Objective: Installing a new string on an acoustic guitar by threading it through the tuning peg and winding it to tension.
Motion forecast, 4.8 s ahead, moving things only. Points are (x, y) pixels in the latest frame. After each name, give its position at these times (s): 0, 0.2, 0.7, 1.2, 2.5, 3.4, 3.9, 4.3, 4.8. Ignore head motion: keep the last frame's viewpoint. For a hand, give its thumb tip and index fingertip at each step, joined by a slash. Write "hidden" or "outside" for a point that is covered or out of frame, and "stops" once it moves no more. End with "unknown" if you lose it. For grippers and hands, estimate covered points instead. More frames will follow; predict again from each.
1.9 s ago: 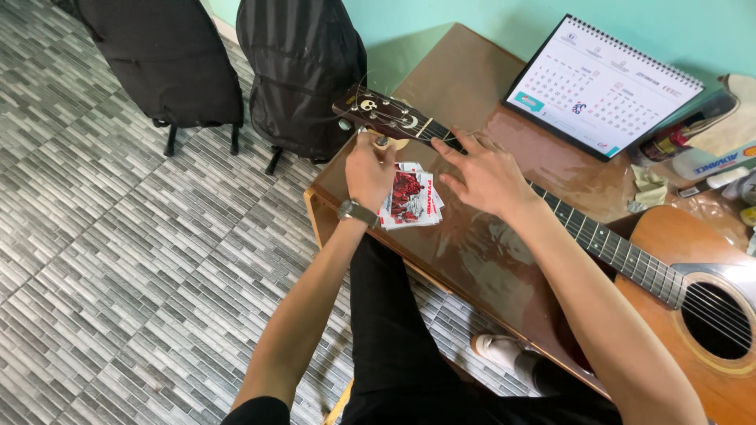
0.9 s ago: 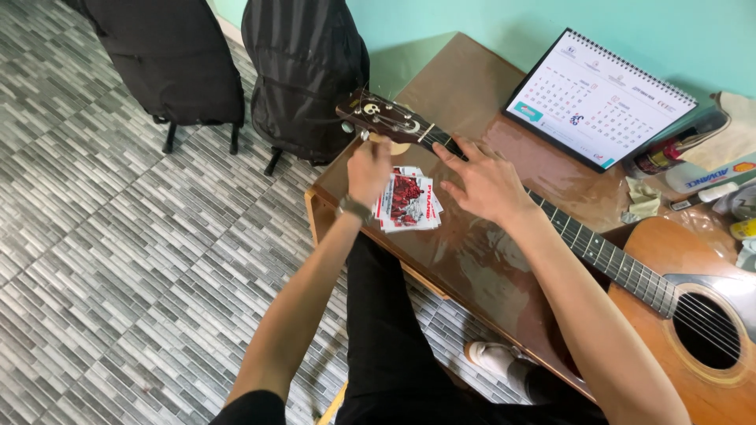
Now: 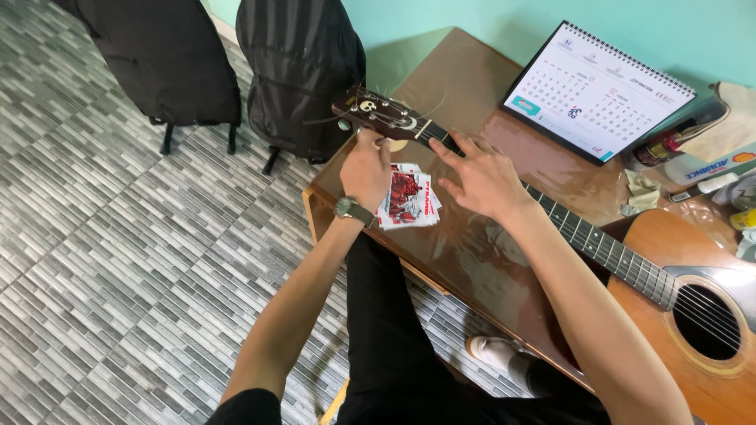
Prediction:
silver tuning peg: (361, 132) (362, 133) (361, 133) (362, 133) (364, 132) (362, 133) (363, 133) (366, 133) (380, 135)

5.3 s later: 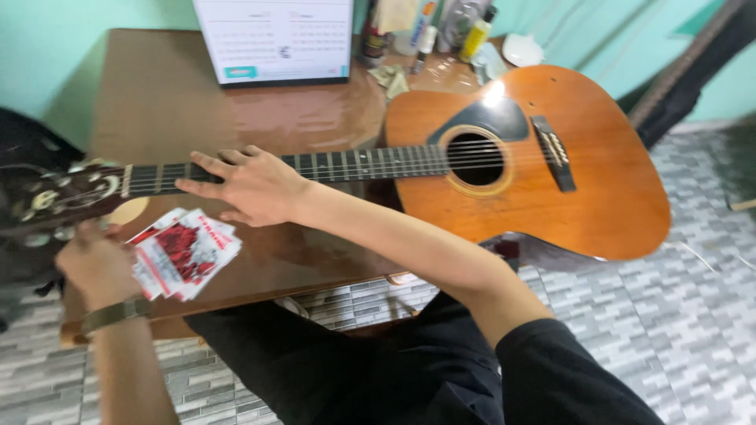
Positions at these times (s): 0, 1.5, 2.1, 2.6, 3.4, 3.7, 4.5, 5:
silver tuning peg: (68, 233) hidden hidden (63, 265) (61, 242) (67, 234) (58, 236) (55, 239)
left hand: (90, 228)/(118, 230) (540, 210)/(514, 159) (495, 156)/(491, 166) (374, 180)/(376, 176) (121, 226)/(100, 231) (109, 218)/(135, 222) (94, 222)/(115, 222) (96, 221)/(112, 223)
right hand: (221, 219)/(177, 183) (567, 156)/(573, 157) (573, 161)/(571, 161) (436, 166)/(434, 163) (229, 195)/(241, 167) (166, 190)/(192, 168) (135, 195)/(174, 178) (202, 198)/(172, 196)

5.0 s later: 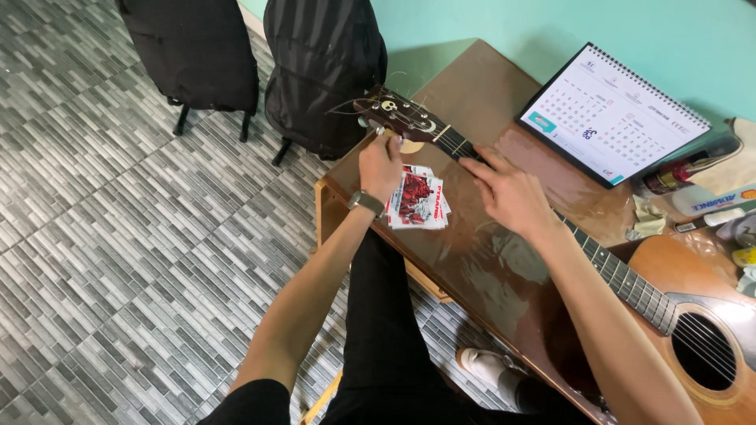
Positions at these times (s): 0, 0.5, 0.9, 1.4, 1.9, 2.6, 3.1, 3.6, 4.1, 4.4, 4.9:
right hand: (479, 181)/(464, 164) (474, 174)/(454, 151) (473, 173)/(452, 150) (474, 176)/(454, 141) (480, 179)/(462, 153) (493, 210)/(481, 172) (525, 209)/(527, 197) (480, 172)/(491, 164) (510, 180)/(513, 168) (512, 195)/(519, 175) (644, 308)/(655, 282)

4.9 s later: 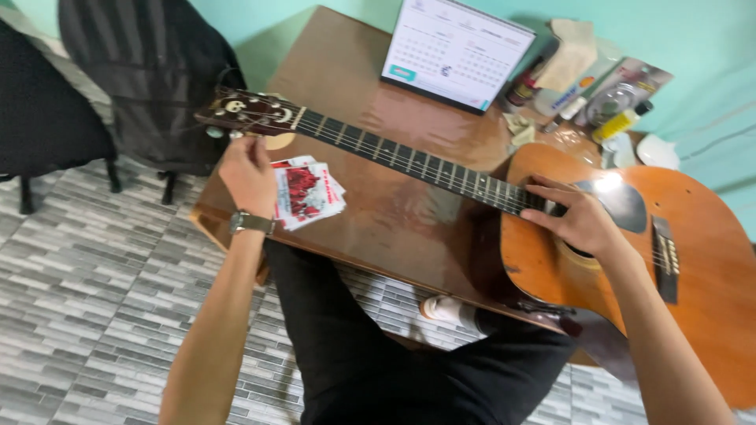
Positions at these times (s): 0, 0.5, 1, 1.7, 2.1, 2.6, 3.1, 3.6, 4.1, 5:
left hand: (259, 140)/(256, 139) (258, 137)/(257, 140) (259, 140)/(261, 145) (271, 146)/(252, 142) (263, 138)/(258, 143) (273, 147)/(256, 147) (267, 148)/(251, 143) (269, 144)/(258, 145) (271, 141)/(259, 150) (259, 138)/(264, 151)
right hand: (526, 217)/(527, 190) (536, 217)/(544, 195) (439, 169)/(442, 161) (402, 147)/(400, 141) (392, 160)/(400, 146) (396, 157)/(400, 146) (396, 157)/(400, 147) (405, 157)/(400, 148) (399, 168)/(403, 148) (396, 168)/(399, 151)

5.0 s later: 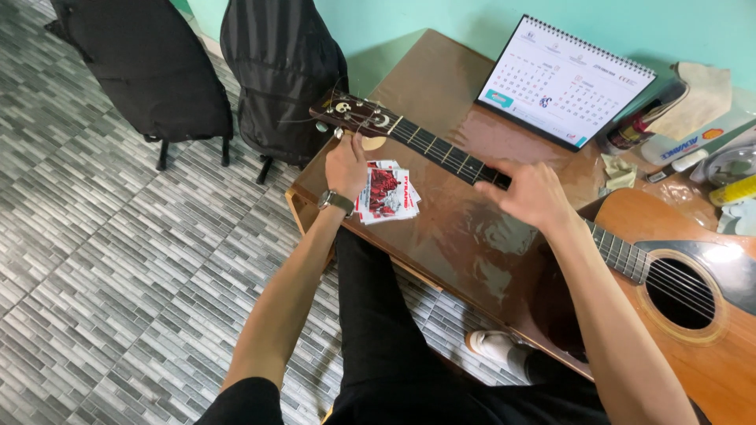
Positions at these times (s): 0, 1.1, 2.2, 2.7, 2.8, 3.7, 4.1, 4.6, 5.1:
left hand: (360, 135)/(360, 148) (353, 133)/(364, 150) (360, 144)/(348, 135) (364, 146)/(355, 139) (360, 144)/(356, 139) (355, 148)/(358, 140) (364, 150)/(355, 142) stops
right hand: (481, 184)/(486, 168) (486, 181)/(491, 164) (484, 180)/(490, 165) (485, 183)/(494, 167) (494, 172)/(491, 167) (485, 174)/(492, 168) (480, 170)/(492, 170) (519, 208)/(529, 181) (576, 226)/(573, 213)

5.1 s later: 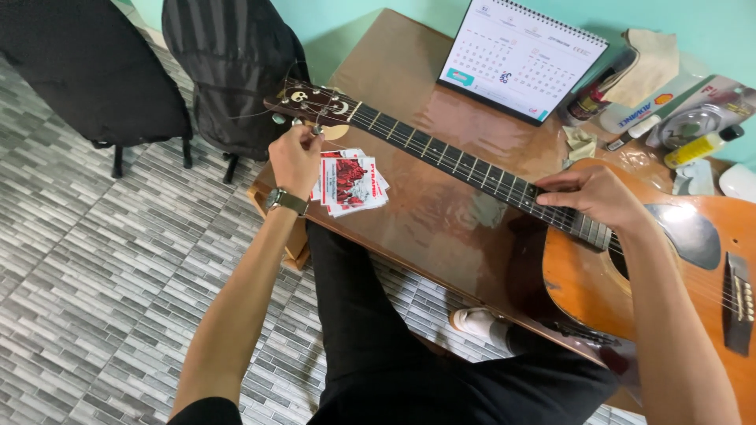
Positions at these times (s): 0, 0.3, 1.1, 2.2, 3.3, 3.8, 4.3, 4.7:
left hand: (321, 135)/(318, 137) (321, 135)/(315, 132) (291, 117)/(296, 132) (299, 129)/(294, 127) (292, 118)/(304, 135) (291, 122)/(299, 133) (263, 117)/(280, 132) (270, 114)/(278, 126)
right hand: (539, 200)/(536, 188) (540, 194)/(537, 187) (526, 197)/(530, 184) (523, 202)/(530, 187) (524, 200)/(531, 187) (529, 194)/(533, 192) (530, 192)/(530, 191) (525, 200)/(529, 194)

